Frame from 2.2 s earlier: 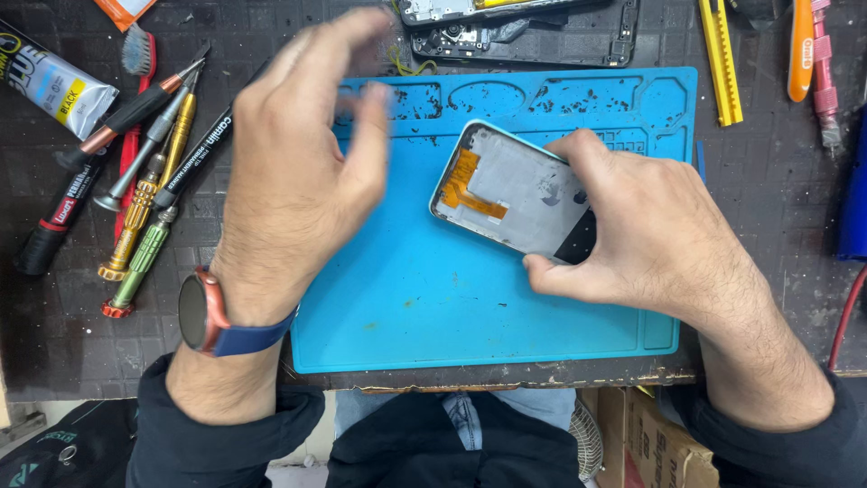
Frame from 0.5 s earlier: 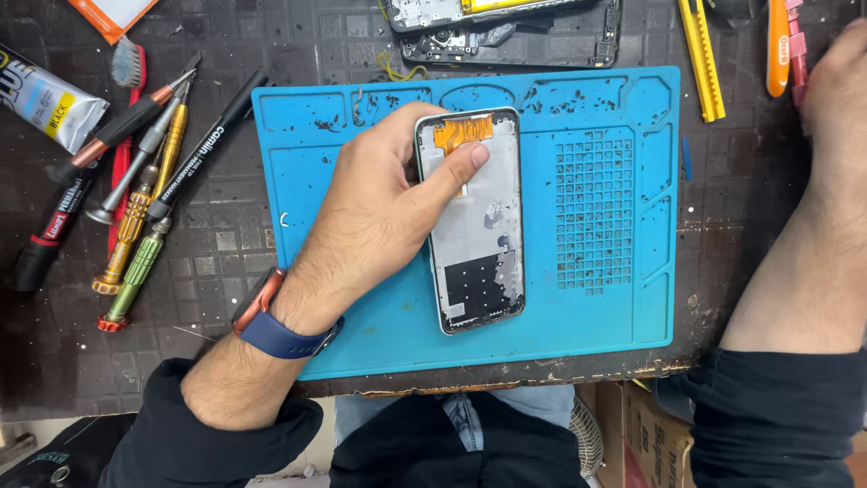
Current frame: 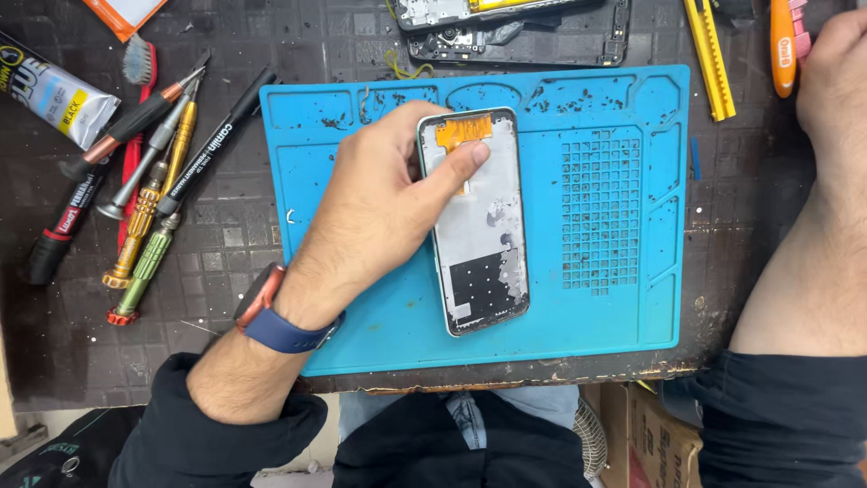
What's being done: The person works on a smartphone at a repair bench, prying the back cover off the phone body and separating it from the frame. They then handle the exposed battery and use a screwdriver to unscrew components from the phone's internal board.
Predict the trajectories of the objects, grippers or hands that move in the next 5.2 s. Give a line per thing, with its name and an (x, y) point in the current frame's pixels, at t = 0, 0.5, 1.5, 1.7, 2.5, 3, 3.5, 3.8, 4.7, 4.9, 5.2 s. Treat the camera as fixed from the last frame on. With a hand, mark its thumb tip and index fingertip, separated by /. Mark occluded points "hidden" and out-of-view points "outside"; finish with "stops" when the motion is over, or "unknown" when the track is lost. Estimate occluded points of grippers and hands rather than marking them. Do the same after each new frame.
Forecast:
mint-white smartphone: (475, 221) (469, 235) (468, 254) stops
metal tweezers: hidden hidden (619, 64) (624, 66) (625, 76) (623, 76) (623, 78) (609, 80) (602, 81) stops
left hand: (483, 153)/(461, 135) (474, 157)/(447, 148) (477, 181)/(449, 180) (481, 183)/(453, 173) (482, 184)/(451, 176) (484, 179)/(457, 169) (486, 176)/(461, 176) (488, 169)/(471, 155) (487, 173)/(468, 156) (485, 174)/(468, 158) (486, 174)/(469, 162)

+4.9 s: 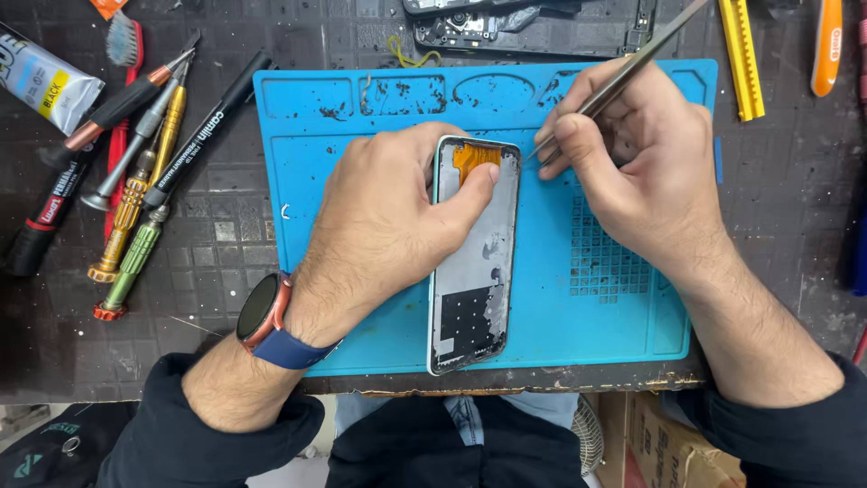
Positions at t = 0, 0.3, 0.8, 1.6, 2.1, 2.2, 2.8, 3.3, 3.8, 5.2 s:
metal tweezers: (622, 76) (621, 78) (601, 81) (601, 86) (604, 86) (609, 84) (611, 91) (658, 106) (577, 434) (572, 429)
left hand: (492, 171)/(475, 152) (493, 171)/(476, 158) (492, 170)/(477, 152) (495, 169)/(475, 152) (494, 165)/(474, 151) (493, 165)/(473, 151) (495, 164)/(476, 147) (481, 150)/(459, 147) (482, 148)/(452, 147) (484, 147)/(450, 144)
right hand: (562, 118)/(572, 112) (562, 119)/(571, 112) (552, 127)/(555, 118) (554, 127)/(560, 118) (556, 132)/(562, 123) (556, 133)/(562, 124) (551, 159)/(557, 139) (582, 143)/(587, 130) (534, 368)/(554, 366) (533, 365)/(557, 372)

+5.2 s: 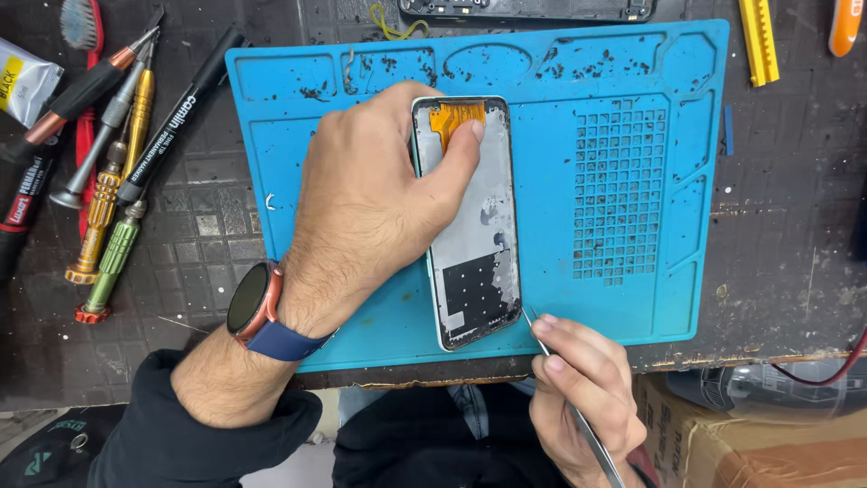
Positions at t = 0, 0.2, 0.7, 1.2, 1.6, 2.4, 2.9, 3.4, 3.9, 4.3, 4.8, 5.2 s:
mint-white smartphone: (469, 221) (468, 222) (467, 221) (469, 220) (469, 220) (470, 221) (471, 221) (474, 222) (473, 222) (506, 170) (490, 194) (480, 164)
metal tweezers: (577, 413) (571, 414) (569, 407) (572, 377) (580, 362) (577, 346) (590, 337) (598, 317) (596, 301) (782, 118) (740, 75) (740, 75)
left hand: (479, 126)/(443, 124) (475, 130)/(440, 129) (476, 127)/(447, 121) (479, 124)/(445, 121) (479, 126)/(447, 118) (481, 124)/(449, 119) (480, 128)/(449, 125) (478, 129)/(449, 128) (482, 127)/(450, 120) (481, 103)/(478, 117) (434, 77)/(499, 58) (423, 71)/(467, 41)
right hand: (536, 350)/(561, 356) (532, 346)/(555, 352) (532, 336)/(551, 341) (535, 318)/(553, 318) (536, 302)/(556, 298) (538, 285)/(554, 283) (541, 275)/(558, 268) (546, 254)/(557, 248) (545, 249)/(567, 247) (713, 171)/(725, 148) (714, 128)/(744, 98) (563, 244)/(546, 232)

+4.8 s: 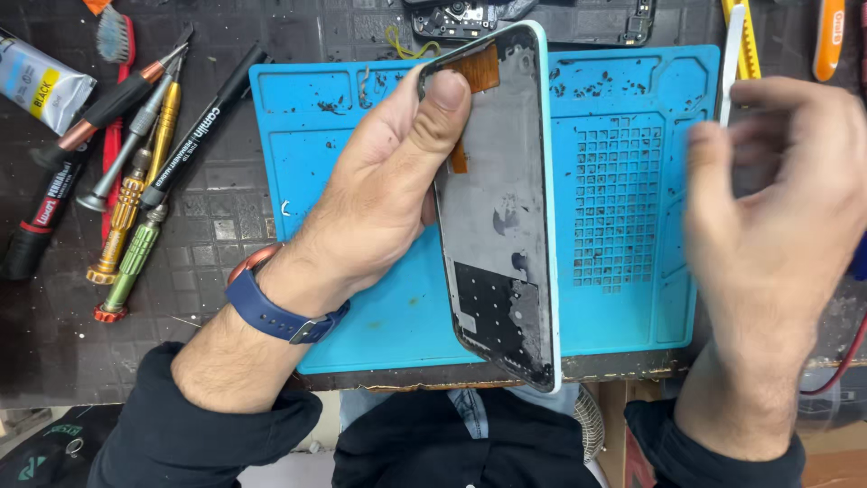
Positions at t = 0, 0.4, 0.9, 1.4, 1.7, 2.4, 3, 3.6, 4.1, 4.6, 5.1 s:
mint-white smartphone: (494, 203) (486, 175) (469, 196) (556, 228) (507, 232) (463, 243) (470, 239) (485, 266) (485, 263) stops
yellow utility knife: (746, 41) (746, 41) (746, 41) (746, 41) (746, 41) (770, 47) (761, 143) (781, 72) (717, 309) stops
left hand: (444, 93)/(504, 76) (435, 88)/(475, 60) (458, 91)/(470, 87) (500, 226)/(507, 139) (508, 172)/(524, 141) (500, 192)/(485, 177) (480, 148)/(458, 101) (494, 211)/(474, 163) (501, 204)/(466, 157) (509, 200)/(470, 153) (510, 195)/(468, 151)
right hand: (707, 144)/(735, 117) (563, 253)/(547, 241) (521, 299)/(506, 274) (619, 243)/(622, 252) (736, 79)/(716, 88) (774, 95)/(799, 79) (743, 138)/(771, 140) (699, 89)/(686, 92) (680, 298)/(656, 267) (683, 279)/(662, 256) (676, 277)/(657, 258)

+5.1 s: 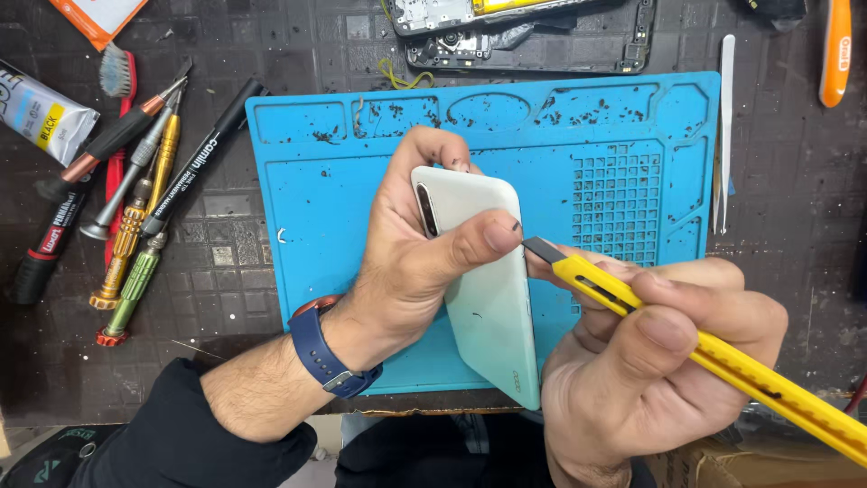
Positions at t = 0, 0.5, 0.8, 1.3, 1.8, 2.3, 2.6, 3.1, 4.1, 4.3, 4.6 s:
mint-white smartphone: (485, 287) (484, 278) (484, 268) (474, 234) (463, 237) (462, 247) (469, 250) (477, 254) stops
yellow utility knife: (711, 354) (693, 371) (584, 393) (787, 296) (788, 143) stops
left hand: (504, 224)/(465, 177) (508, 215)/(459, 164) (511, 212)/(462, 166) (486, 183)/(447, 142) (491, 170)/(459, 137) (496, 178)/(449, 166) (498, 181)/(447, 173) (506, 187)/(453, 181) stops
right hand: (670, 318)/(655, 291) (631, 324)/(644, 289) (543, 327)/(582, 299) (665, 265)/(683, 247) (708, 166)/(729, 133) (544, 201)/(539, 200) (535, 193)/(528, 204) (536, 200)/(540, 216) (552, 186)/(553, 187) (554, 195)/(559, 190) (586, 190)/(589, 182)

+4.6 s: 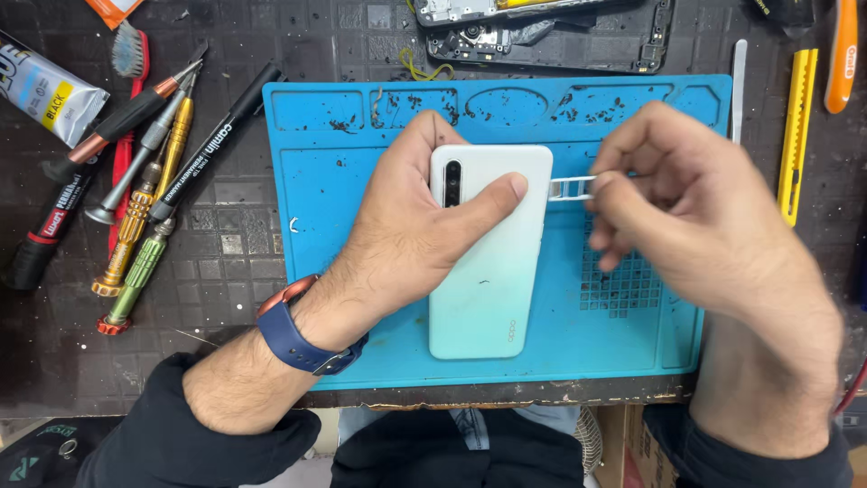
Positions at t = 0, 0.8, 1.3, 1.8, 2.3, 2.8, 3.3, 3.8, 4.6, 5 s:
mint-white smartphone: (485, 251) (484, 250) (484, 252) (487, 251) (486, 248) (489, 273) (500, 279) (506, 247) (469, 171) (468, 158)
white SIM tray: (572, 188) (720, 97) (692, 122) stops
small SIM card: hidden (555, 191) (555, 191) (561, 196) (715, 100) (708, 109) stops
left hand: (520, 183)/(467, 174) (517, 183)/(465, 176) (516, 184)/(465, 175) (520, 182)/(470, 170) (521, 175)/(471, 169) (511, 176)/(480, 140) (517, 193)/(496, 153) (456, 150)/(526, 176) (512, 168)/(485, 101) (517, 168)/(478, 104)
right hand: (593, 189)/(596, 181) (755, 148)/(762, 150) (600, 198)/(617, 162) (571, 202)/(581, 183) (733, 99)/(742, 103) (538, 257)/(507, 245) (535, 275)/(516, 262) (555, 241)/(577, 222) (560, 279)/(526, 251) (550, 275)/(531, 253)

